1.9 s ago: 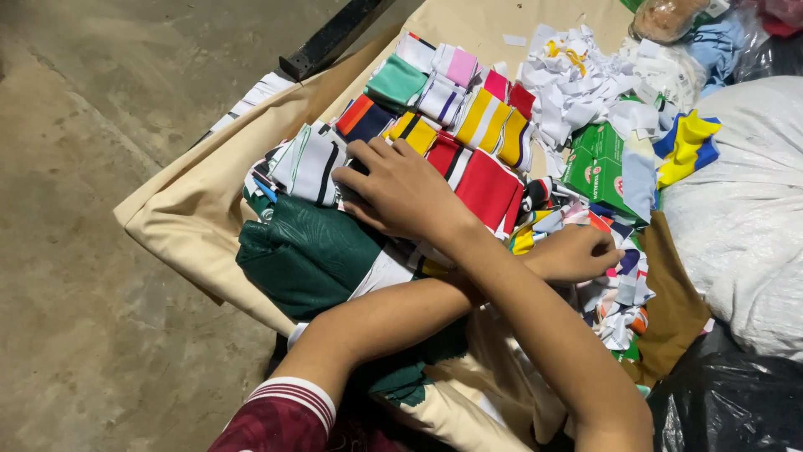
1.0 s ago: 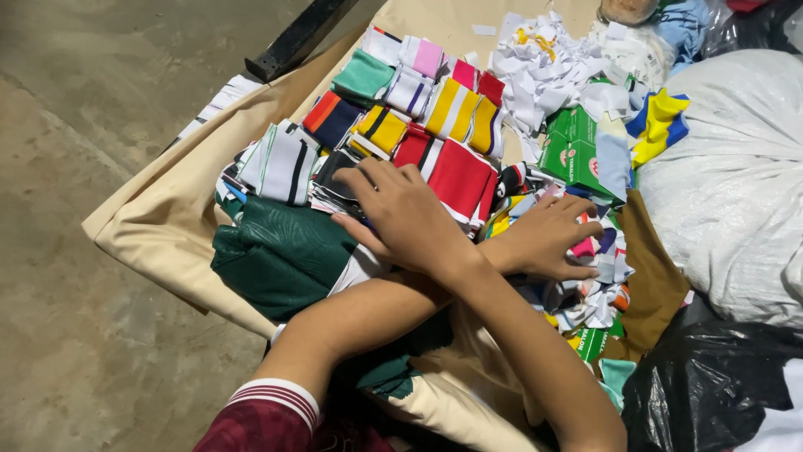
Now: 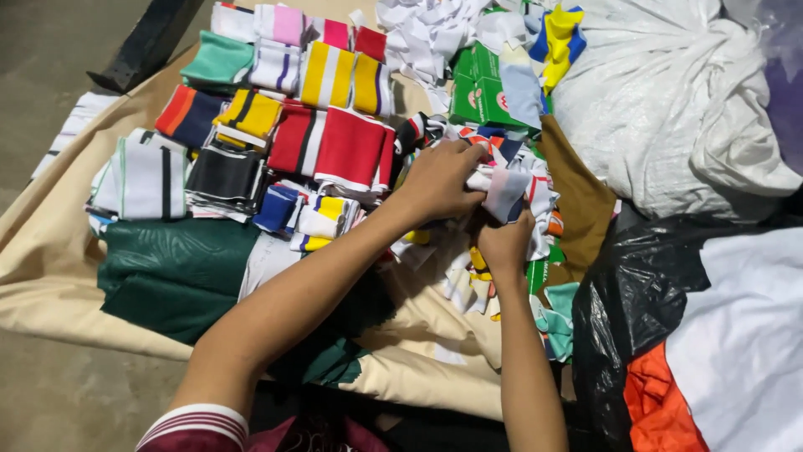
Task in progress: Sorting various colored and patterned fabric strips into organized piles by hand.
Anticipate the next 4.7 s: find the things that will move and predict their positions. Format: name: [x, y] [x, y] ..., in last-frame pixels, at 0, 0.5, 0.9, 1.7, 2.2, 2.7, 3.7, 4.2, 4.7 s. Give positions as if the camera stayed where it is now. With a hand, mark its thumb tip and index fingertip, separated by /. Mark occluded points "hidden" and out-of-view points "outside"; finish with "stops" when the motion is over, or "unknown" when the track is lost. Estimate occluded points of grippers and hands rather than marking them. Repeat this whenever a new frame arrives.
white fabric strip with red stripe: hidden hidden hidden [508, 192] [490, 154] [509, 177] [538, 178] [469, 169] [510, 179]
bunch of mixed fabric scraps: [492, 182] [499, 180] [499, 186] [514, 188] [515, 214] stops
left hand: [476, 191]/[481, 162] [462, 163]/[484, 138] [467, 168]/[483, 129] [508, 191]/[487, 206] [480, 123]/[472, 136] [490, 131]/[501, 139] [528, 163]/[521, 217] [472, 106]/[495, 105] [510, 163]/[511, 167]
right hand: [480, 216]/[497, 197] [477, 220]/[488, 188] [505, 197]/[535, 183] [481, 216]/[468, 210] [497, 201]/[519, 191] [500, 207]/[517, 210] [540, 210]/[565, 183] [488, 222]/[489, 239] [555, 209]/[522, 198]

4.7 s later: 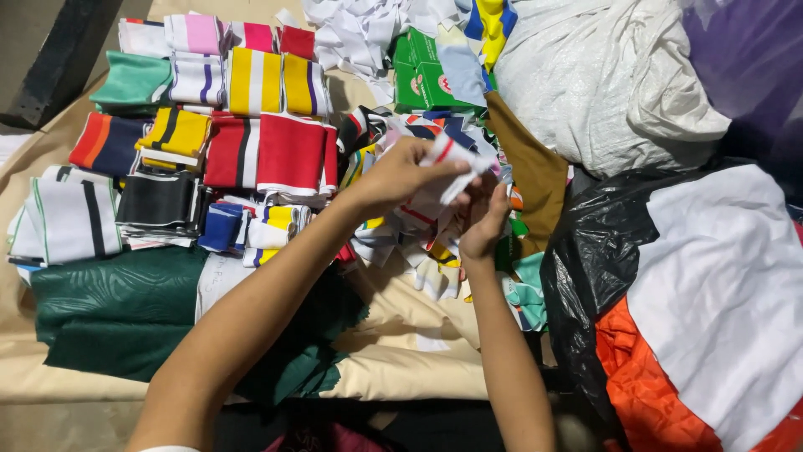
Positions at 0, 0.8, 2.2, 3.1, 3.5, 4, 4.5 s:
white fabric strip with red stripe: [454, 161] [464, 169] [461, 167] [406, 116] [371, 117] [360, 111] [366, 110]
left hand: [450, 145]/[453, 148] [462, 172]/[447, 160] [457, 159]/[456, 161] [388, 75]/[401, 80] [295, 41]/[313, 47] [253, 37]/[278, 51] [256, 36]/[278, 50]
right hand: [500, 184]/[470, 178] [461, 181]/[453, 172] [470, 172]/[461, 172] [423, 192]/[440, 168] [435, 181]/[447, 187] [452, 177]/[457, 164] [459, 177]/[472, 152]

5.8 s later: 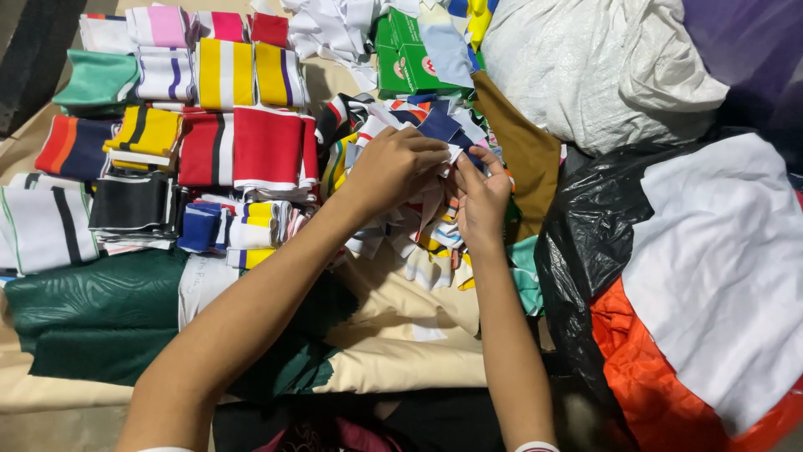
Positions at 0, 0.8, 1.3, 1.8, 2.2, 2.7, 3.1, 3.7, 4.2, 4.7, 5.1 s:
white fabric strip with red stripe: [449, 161] [448, 163] [439, 163] [436, 151] [436, 141] [436, 142] [440, 156] [444, 159] [448, 161] [444, 174] [435, 155]
left hand: [436, 173]/[448, 158] [449, 177]/[454, 153] [428, 176]/[418, 153] [412, 161]/[404, 139] [411, 142]/[406, 123] [401, 142]/[400, 125] [417, 137]/[407, 101] [439, 159]/[447, 96] [444, 160]/[452, 92] [432, 177]/[449, 132] [421, 164]/[430, 141]
right hand: [461, 158]/[473, 150] [462, 152]/[476, 148] [478, 148]/[493, 146] [463, 154]/[484, 139] [466, 152]/[475, 142] [464, 152]/[469, 144] [465, 155]/[465, 153] [456, 151]/[457, 165] [461, 153]/[456, 168] [451, 169]/[452, 172] [446, 166]/[451, 157]

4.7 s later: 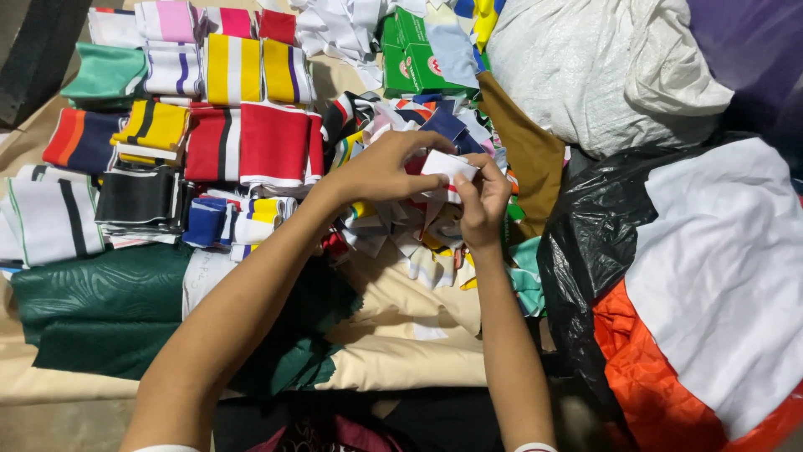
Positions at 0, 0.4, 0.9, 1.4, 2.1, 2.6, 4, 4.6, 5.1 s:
white fabric strip with red stripe: [447, 173] [438, 155] [459, 148] [125, 205] [44, 220] stops
bunch of mixed fabric scraps: [417, 207] [417, 207] [417, 207] [417, 207] [417, 207] [405, 173] [419, 160] [418, 159] [424, 162]
left hand: [435, 176]/[453, 131] [424, 163]/[433, 140] [428, 146]/[429, 134] [429, 134]/[427, 133] [426, 169]/[417, 141] [408, 178]/[410, 149] [418, 178]/[403, 143] [407, 132]/[398, 116] [430, 155]/[435, 127]
right hand: [454, 168]/[456, 171] [449, 166]/[454, 156] [466, 156]/[480, 149] [131, 185]/[115, 167] [53, 221]/[14, 187] [402, 230]/[430, 141] [425, 197]/[434, 188] [434, 182]/[462, 157] [415, 206]/[462, 169]

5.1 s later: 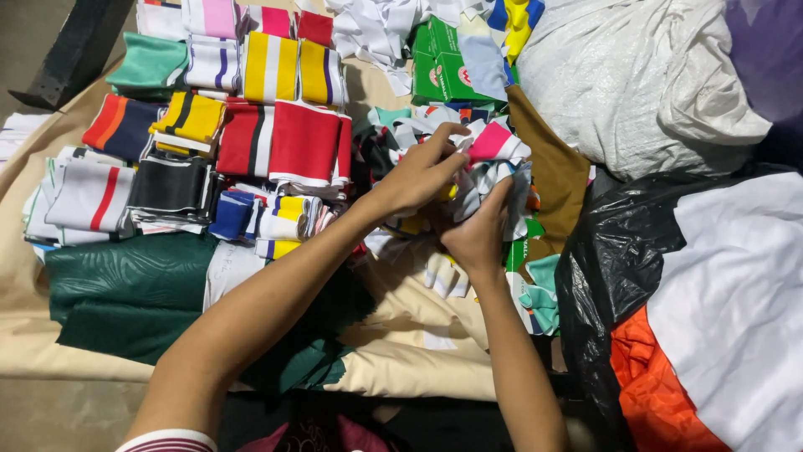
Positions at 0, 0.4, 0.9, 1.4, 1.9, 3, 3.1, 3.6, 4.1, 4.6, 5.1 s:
white fabric strip with black stripe: hidden hidden hidden [447, 142] [459, 124] [481, 172] [464, 174] [470, 174] [476, 175] [506, 178] [512, 191]
plain white fabric strip: hidden hidden hidden hidden hidden hidden hidden [421, 82] [442, 139] [445, 143] [466, 167]
bunch of mixed fabric scraps: [464, 169] [451, 169] [451, 169] [455, 180] [431, 206] stops
left hand: [462, 162]/[468, 135] [427, 154]/[424, 109] [451, 129]/[459, 98] [445, 153]/[470, 126] [447, 119]/[461, 115] [474, 146]/[464, 194] [464, 134]/[459, 158] [431, 101]/[417, 59] [443, 151]/[465, 118] [453, 147]/[434, 130] [464, 134]/[467, 194]
right hand: [441, 211]/[489, 177] [471, 195]/[485, 174] [467, 202]/[516, 167] [457, 185]/[478, 185] [502, 201]/[499, 211] [480, 186]/[480, 171] [471, 193]/[471, 179] [486, 208]/[490, 199] [488, 193]/[495, 186] [530, 195]/[527, 182] [507, 197]/[535, 167]

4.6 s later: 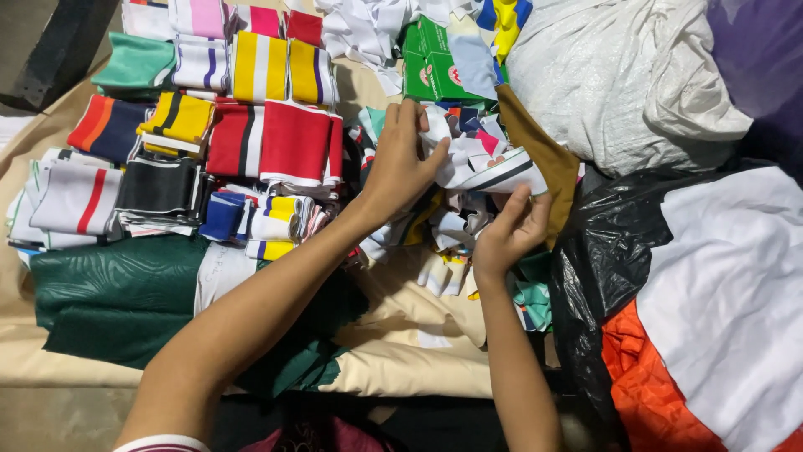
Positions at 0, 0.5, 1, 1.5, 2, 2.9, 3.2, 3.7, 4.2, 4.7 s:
white fabric strip with black stripe: [499, 175] [508, 187] [464, 196] [460, 204] [440, 222] [427, 229] stops
plain white fabric strip: [439, 141] [460, 165] [426, 152] [426, 181] [457, 152] [463, 146] [431, 141] [443, 164] [455, 178] [463, 183]
left hand: [447, 145]/[428, 128] [457, 132]/[461, 192] [436, 102]/[443, 98] [480, 145]/[458, 147] [468, 190]/[466, 145] [469, 147]/[467, 147] [435, 106]/[434, 66] [423, 150]/[441, 96] [447, 168]/[480, 99] [445, 178]/[491, 107]
right hand: [524, 192]/[521, 179] [501, 194]/[528, 164] [448, 234]/[468, 189] [449, 241]/[446, 199] [527, 194]/[486, 190] [452, 185]/[452, 182] [433, 197]/[438, 196] [446, 193]/[467, 169] [468, 187]/[478, 173] [463, 181]/[480, 178]

